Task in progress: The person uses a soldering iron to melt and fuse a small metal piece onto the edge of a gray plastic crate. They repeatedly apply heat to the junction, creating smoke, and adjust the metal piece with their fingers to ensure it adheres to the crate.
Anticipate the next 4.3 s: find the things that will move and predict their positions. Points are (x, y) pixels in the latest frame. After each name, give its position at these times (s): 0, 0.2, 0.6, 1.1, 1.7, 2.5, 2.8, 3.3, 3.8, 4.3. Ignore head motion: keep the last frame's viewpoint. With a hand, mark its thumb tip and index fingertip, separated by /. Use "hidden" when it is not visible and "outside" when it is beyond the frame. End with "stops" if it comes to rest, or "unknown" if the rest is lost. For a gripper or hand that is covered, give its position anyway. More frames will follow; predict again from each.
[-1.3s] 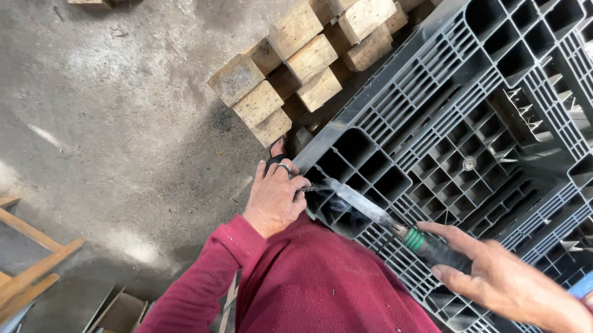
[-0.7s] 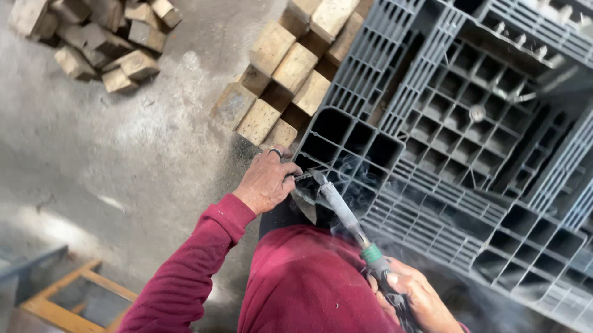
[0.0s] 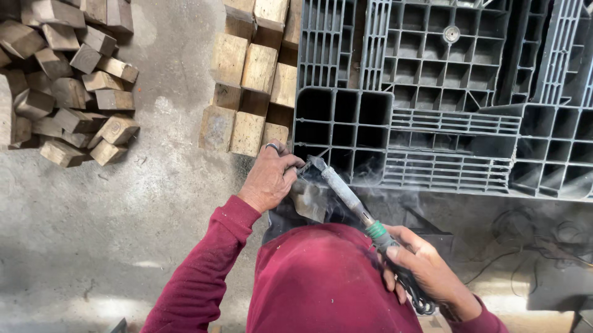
soldering iron with green collar: (366, 218) (365, 219) (373, 215) (381, 199) (379, 200) (376, 202) (376, 204) (416, 193) (370, 188) (374, 208)
small thin dark metal piece: (303, 168) (301, 172) (301, 174) (299, 173) (298, 176) (299, 170) (298, 171) (238, 218) hidden hidden
left hand: (294, 171)/(300, 163) (291, 173)/(298, 166) (292, 175)/(299, 169) (291, 172)/(298, 167) (289, 172)/(298, 170) (291, 170)/(299, 166) (290, 169)/(297, 167) (251, 205)/(252, 206) (320, 287)/(324, 283) (323, 272)/(327, 266)
right hand: (386, 245)/(375, 229) (390, 247)/(375, 224) (398, 241)/(387, 216) (408, 220)/(393, 195) (413, 214)/(393, 191) (403, 222)/(387, 198) (401, 227)/(392, 205) (435, 232)/(424, 204) (407, 218)/(389, 190) (404, 239)/(391, 207)

